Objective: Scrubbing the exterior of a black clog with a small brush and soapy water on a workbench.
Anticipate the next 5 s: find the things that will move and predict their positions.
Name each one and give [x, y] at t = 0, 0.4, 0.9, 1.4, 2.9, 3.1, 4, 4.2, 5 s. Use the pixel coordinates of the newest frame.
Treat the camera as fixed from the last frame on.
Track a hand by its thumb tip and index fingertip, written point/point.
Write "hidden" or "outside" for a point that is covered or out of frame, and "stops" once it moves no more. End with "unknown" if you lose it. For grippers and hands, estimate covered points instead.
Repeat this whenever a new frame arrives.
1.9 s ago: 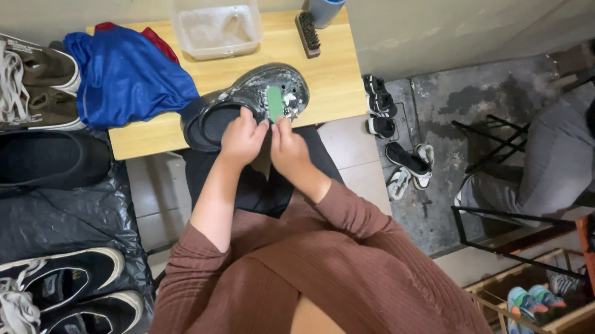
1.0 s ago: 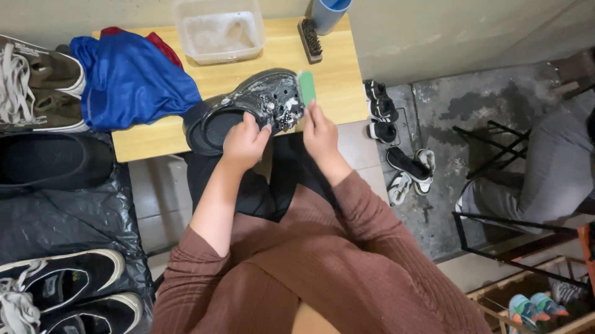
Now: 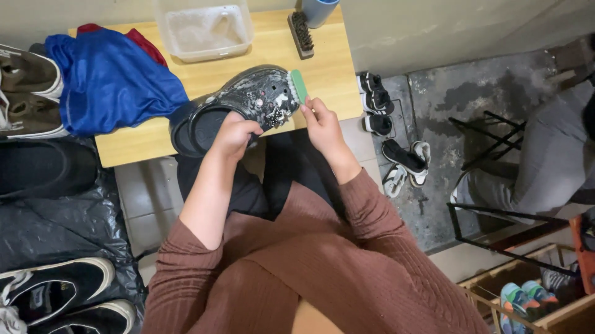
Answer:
small green scrub brush: [298, 88] [297, 90] [268, 95] [290, 70] [230, 13] [243, 28] [224, 103] [269, 66] [281, 72]
left hand: [254, 137]/[257, 124] [260, 136]/[260, 121] [262, 121]/[261, 106] [262, 127]/[260, 114] [242, 121]/[239, 145] [237, 125]/[238, 124] [237, 123]/[241, 136] stops
right hand: [304, 107]/[303, 112] [302, 112]/[304, 111] [278, 124]/[275, 110] [290, 92]/[293, 92] [243, 23]/[241, 28] [258, 47]/[258, 49] [234, 135]/[235, 123] [272, 92]/[275, 84] [281, 97]/[282, 90]

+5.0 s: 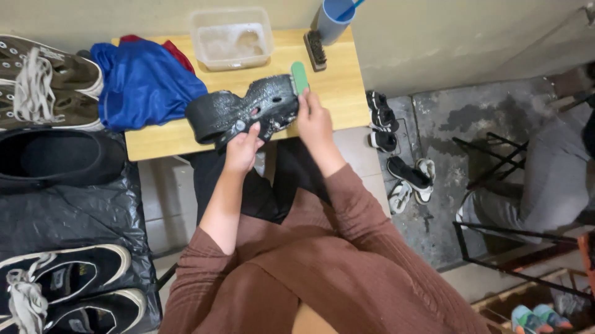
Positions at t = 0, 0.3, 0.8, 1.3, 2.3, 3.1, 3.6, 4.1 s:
small green scrub brush: [299, 80] [298, 82] [307, 93] [316, 94] [266, 83] [298, 71] [300, 87] [251, 111]
right hand: [298, 102]/[299, 96] [302, 102]/[301, 97] [311, 110]/[311, 114] [319, 104]/[318, 110] [273, 106]/[275, 104] [300, 86]/[299, 84] [292, 111]/[292, 107] [258, 137]/[256, 125]

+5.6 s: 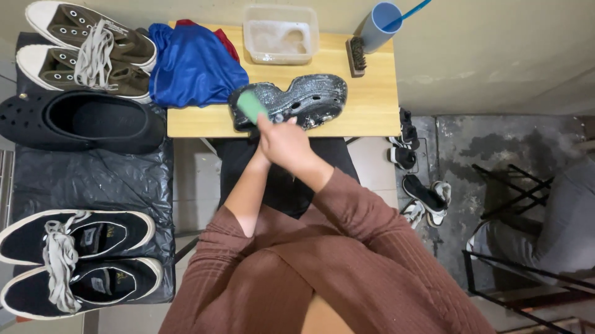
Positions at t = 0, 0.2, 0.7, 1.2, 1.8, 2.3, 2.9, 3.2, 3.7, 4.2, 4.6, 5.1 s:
soapy black platform clog: [288, 102] [286, 101] [288, 106] [286, 104] [287, 103] [285, 96] [285, 90] [284, 89] [283, 90] [286, 100] [287, 105] [287, 105]
small green scrub brush: [252, 108] [290, 83] [276, 111] [337, 91] [310, 114] [329, 90] [351, 81] [346, 81] [336, 83] [335, 87] [334, 88] [354, 86]
left hand: [283, 118]/[282, 129] [286, 119]/[284, 130] [292, 122]/[290, 132] [295, 118]/[292, 128] [288, 117]/[290, 126] [265, 92]/[293, 109] [263, 82]/[295, 93] [262, 79]/[293, 94] [263, 81]/[293, 95] [280, 103]/[296, 107] [279, 107]/[297, 114] [275, 118]/[293, 126]
right hand: [261, 135]/[262, 129] [292, 103]/[295, 98] [281, 135]/[283, 133] [337, 110]/[336, 106] [312, 132]/[314, 131] [325, 112]/[326, 106] [349, 99]/[348, 96] [342, 102]/[341, 100] [332, 102]/[333, 96] [334, 103]/[332, 108] [333, 105]/[333, 107] [354, 99]/[354, 99]

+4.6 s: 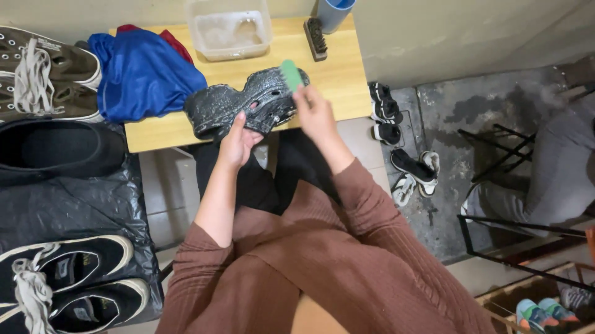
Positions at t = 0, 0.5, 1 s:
small green scrub brush: [292, 77] [313, 72] [314, 90]
left hand: [237, 106]/[260, 109] [235, 118]/[258, 123] [197, 104]/[195, 130]
right hand: [294, 96]/[295, 97] [316, 86]/[315, 85] [321, 97]/[324, 108]

